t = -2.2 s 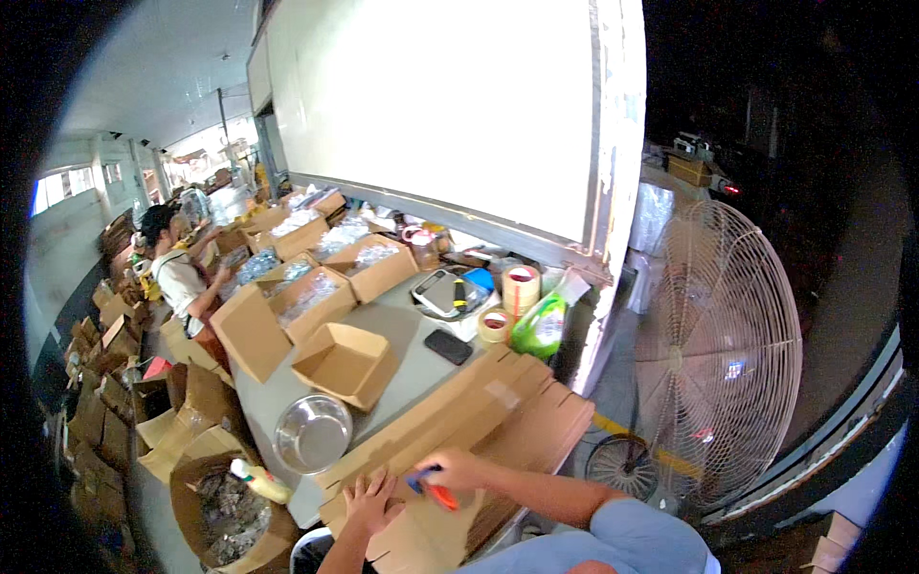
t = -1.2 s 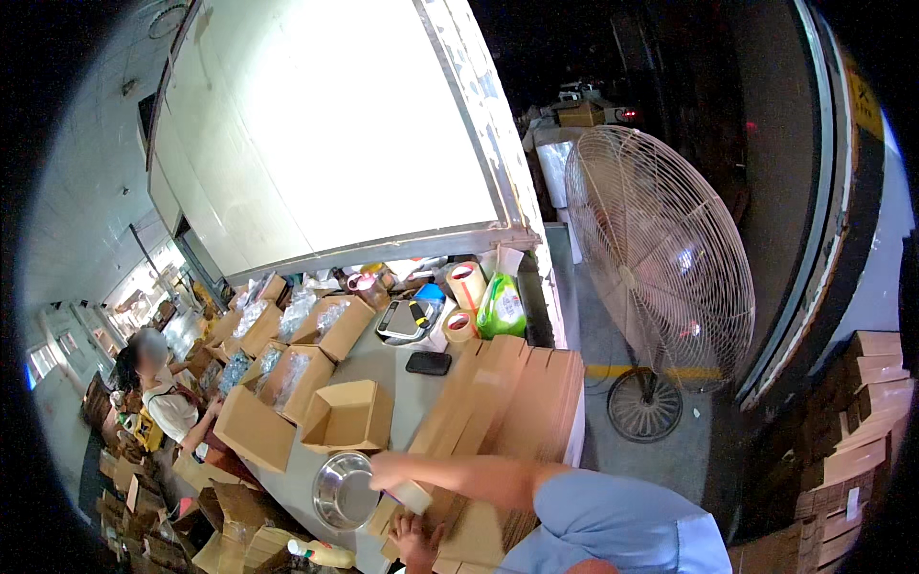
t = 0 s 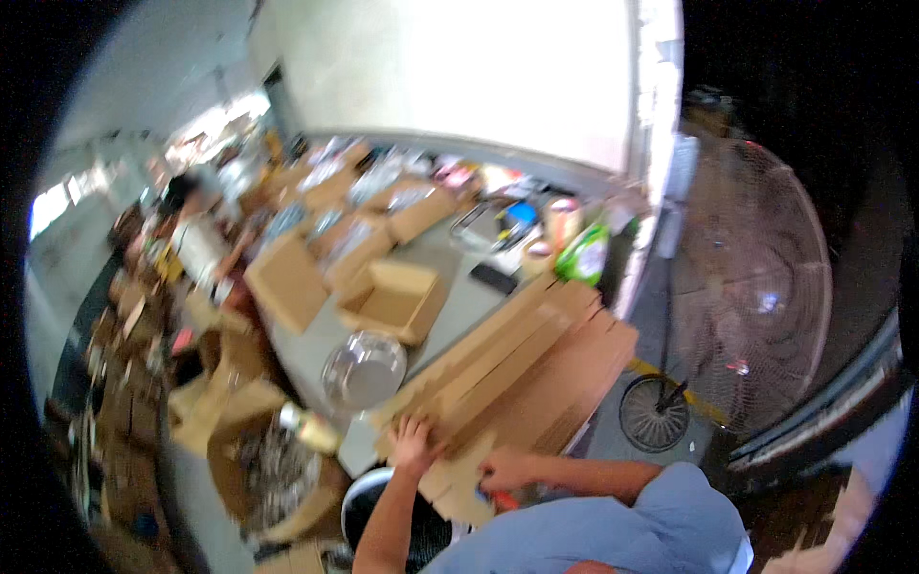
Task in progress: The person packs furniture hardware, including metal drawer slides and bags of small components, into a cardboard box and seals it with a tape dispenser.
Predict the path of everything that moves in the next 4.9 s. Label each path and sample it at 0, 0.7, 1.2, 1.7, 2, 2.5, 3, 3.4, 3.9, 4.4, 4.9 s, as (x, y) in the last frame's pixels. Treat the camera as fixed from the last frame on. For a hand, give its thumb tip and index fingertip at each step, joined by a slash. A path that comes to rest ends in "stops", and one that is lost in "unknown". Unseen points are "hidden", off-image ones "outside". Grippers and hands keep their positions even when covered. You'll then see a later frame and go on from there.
orange and blue tape dispenser: (497, 495) (473, 431) (490, 450) (492, 452) (489, 459) (484, 449) (474, 449) (484, 444) (482, 451) stops
long narrow cardboard box: (495, 367) (484, 381) (484, 381) (484, 381) (480, 386) (483, 386) (489, 378) (497, 369) (502, 369) (500, 375) (478, 388)
left hand: (445, 444)/(429, 421) (442, 395)/(451, 398) (420, 386)/(421, 392) (435, 403)/(424, 393) (458, 451)/(431, 411) (459, 451)/(433, 410) (461, 442)/(437, 410) (461, 439)/(437, 411) (449, 443)/(436, 408) (456, 442)/(443, 406) (469, 427)/(454, 396)
right hand: (483, 477)/(477, 471) (499, 464)/(483, 444) (511, 480)/(495, 453) (513, 482)/(496, 456) (511, 483)/(494, 456) (495, 463)/(481, 441) (475, 456)/(475, 449) (471, 440)/(472, 440) (458, 449)/(459, 446) (463, 447)/(463, 443) (469, 437)/(473, 436)

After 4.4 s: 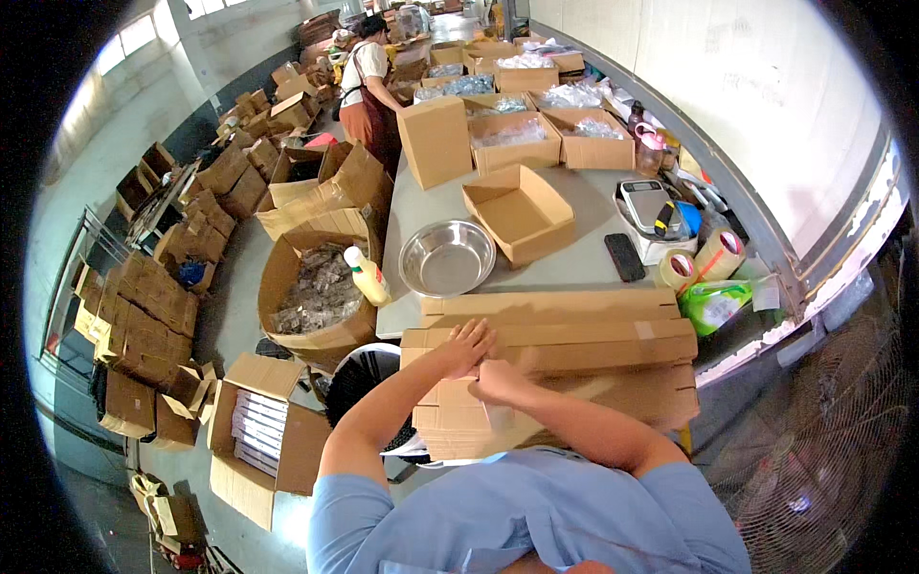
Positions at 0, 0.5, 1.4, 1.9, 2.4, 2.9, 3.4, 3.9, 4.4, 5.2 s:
orange and blue tape dispenser: (487, 397) (483, 392) (486, 406) (502, 357) (539, 341) (526, 350) (526, 350) (526, 350) (469, 343) (465, 342)
long narrow cardboard box: (553, 349) (526, 344) (501, 345) (503, 342) (495, 344) (459, 356) (461, 356) (462, 351) (495, 346) (497, 354)
left hand: (480, 370)/(494, 333) (499, 367)/(509, 332) (509, 382)/(515, 332) (509, 366)/(516, 332) (492, 368)/(490, 339) (453, 359)/(418, 368) (444, 348)/(416, 361) (443, 349)/(424, 353) (432, 344)/(430, 345) (425, 349)/(433, 358)
right hand: (476, 381)/(481, 377) (488, 377)/(493, 379) (500, 401)/(504, 387) (534, 391)/(521, 364) (561, 382)/(540, 365) (492, 315)/(473, 294) (432, 354)/(424, 352) (458, 331)/(456, 316) (500, 365)/(491, 332) (502, 346)/(476, 330)

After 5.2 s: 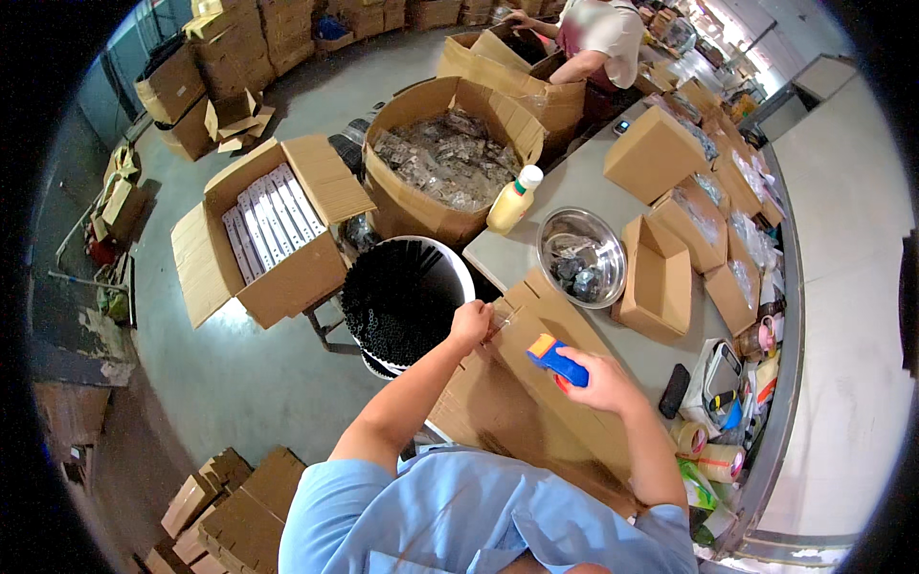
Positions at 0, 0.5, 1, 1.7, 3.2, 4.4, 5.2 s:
orange and blue tape dispenser: (557, 362) (555, 359) (643, 458) (555, 442) (582, 460) (637, 485) (639, 486)
long narrow cardboard box: (567, 395) (572, 400) (588, 419) (579, 440) (559, 445) (543, 436) (476, 460)
left hand: (492, 307)/(488, 318) (512, 326)/(497, 318) (553, 419)/(585, 376) (596, 443)/(614, 423) (606, 456)/(607, 452) (525, 446)/(546, 411) (484, 365)/(483, 349)
right hand: (571, 388)/(564, 352) (564, 387)/(551, 358) (637, 480)/(632, 453) (591, 460)/(614, 464) (613, 475)/(610, 462) (606, 481)/(623, 478) (523, 542)/(521, 526)

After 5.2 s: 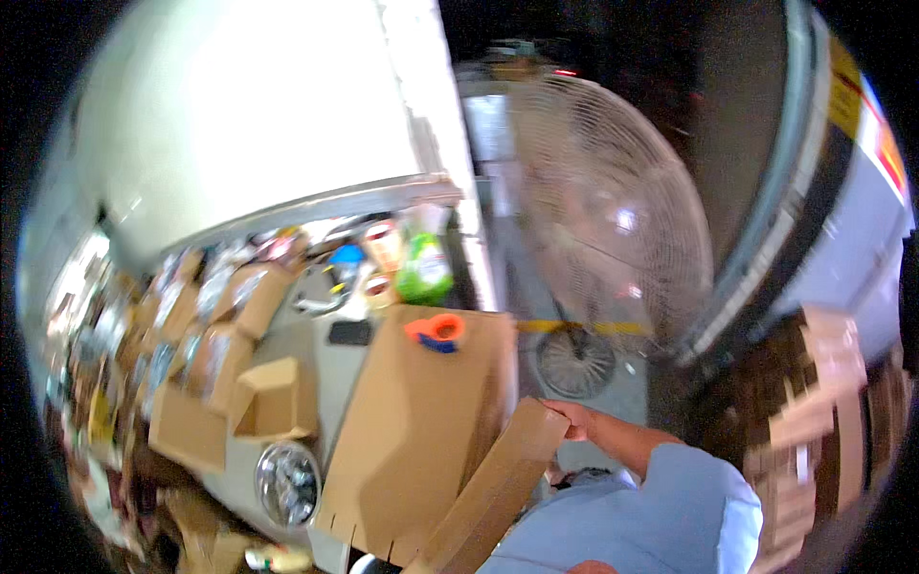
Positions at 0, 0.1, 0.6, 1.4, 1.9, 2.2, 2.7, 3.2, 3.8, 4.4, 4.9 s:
long narrow cardboard box: (488, 495) (506, 495) (680, 469) (802, 432) (804, 421) hidden hidden hidden hidden hidden hidden
bundle of black rods: hidden hidden hidden hidden hidden hidden hidden hidden hidden (367, 549) (392, 458)
left hand: (414, 526)/(408, 526) (421, 515)/(414, 512) (577, 477)/(564, 471) (755, 469)/(747, 472) (649, 461)/(646, 467) (624, 484)/(621, 475) (404, 573)/outside (419, 551)/(404, 541) (395, 571)/(391, 568) outside outside
right hand: (541, 401)/(530, 409) (582, 416)/(569, 423) (761, 454)/(746, 443) (775, 447)/(768, 449) (768, 430)/(778, 436) (708, 430)/(712, 423) (600, 439)/(601, 438) (530, 405)/(528, 399) (461, 416)/(463, 411) (380, 533)/(359, 542) (403, 461)/(379, 452)

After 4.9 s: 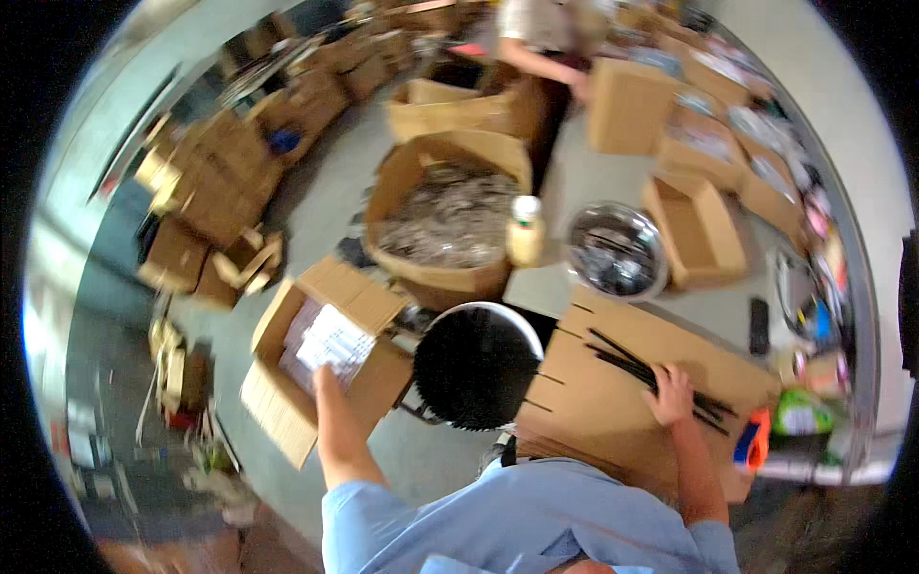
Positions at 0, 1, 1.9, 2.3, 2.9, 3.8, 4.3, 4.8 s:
orange and blue tape dispenser: (752, 441) (752, 441) (760, 335) stops
bundle of black rods: (658, 380) (663, 393) (666, 404) (680, 405) (660, 398) (659, 379) stops
white metal drawer slides: (330, 339) (613, 330) (647, 386) (649, 386) stops
left hand: (345, 352)/(345, 353) (561, 360)/(561, 342) (607, 385)/(610, 348) (622, 387)/(627, 343) (612, 382)/(607, 350) (623, 345)/(616, 322) (608, 272)/(613, 250) (605, 278)/(599, 260)
right hand: (654, 396)/(668, 370) (682, 421)/(699, 403) (737, 335)/(739, 334) (723, 423)/(738, 415) (708, 419)/(721, 411) (701, 346)/(704, 339) (635, 278)/(630, 260) (704, 291)/(691, 276)

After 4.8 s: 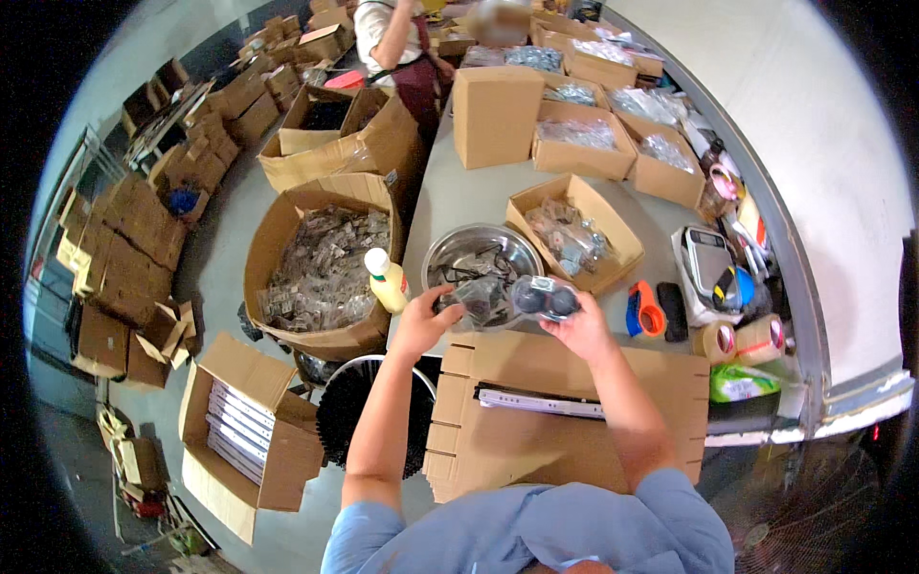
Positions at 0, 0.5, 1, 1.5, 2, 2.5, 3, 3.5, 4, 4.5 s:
clear bag of black components: (544, 298) (639, 420) (635, 424) (635, 424) (635, 424) (634, 416) (647, 423) stops
clear bag of black and metal components: (475, 301) (528, 448) (589, 465) (640, 435) (651, 419) (668, 419) (644, 414) (674, 422) stops
bunch of black handles with plastic bag: (481, 267) (481, 267) (481, 267) (481, 267) (481, 267) (481, 267) (462, 277) (497, 274) (499, 290) (553, 455)
left hand: (457, 313)/(449, 293) (484, 435)/(504, 426) (579, 458)/(582, 436) (579, 397)/(576, 380) (481, 305)/(471, 273) (605, 439)/(617, 408) (472, 295)/(472, 274) (473, 278)/(473, 256) (495, 299)/(499, 275) (560, 459)/(568, 437)
right hand: (571, 295)/(553, 283) (630, 441)/(649, 414) (595, 457)/(591, 439) (632, 443)/(650, 424) (647, 422)/(669, 416) (627, 415)/(635, 395) (669, 407)/(683, 393) (692, 414)/(706, 405) (617, 372)/(627, 354) (577, 439)/(579, 440)

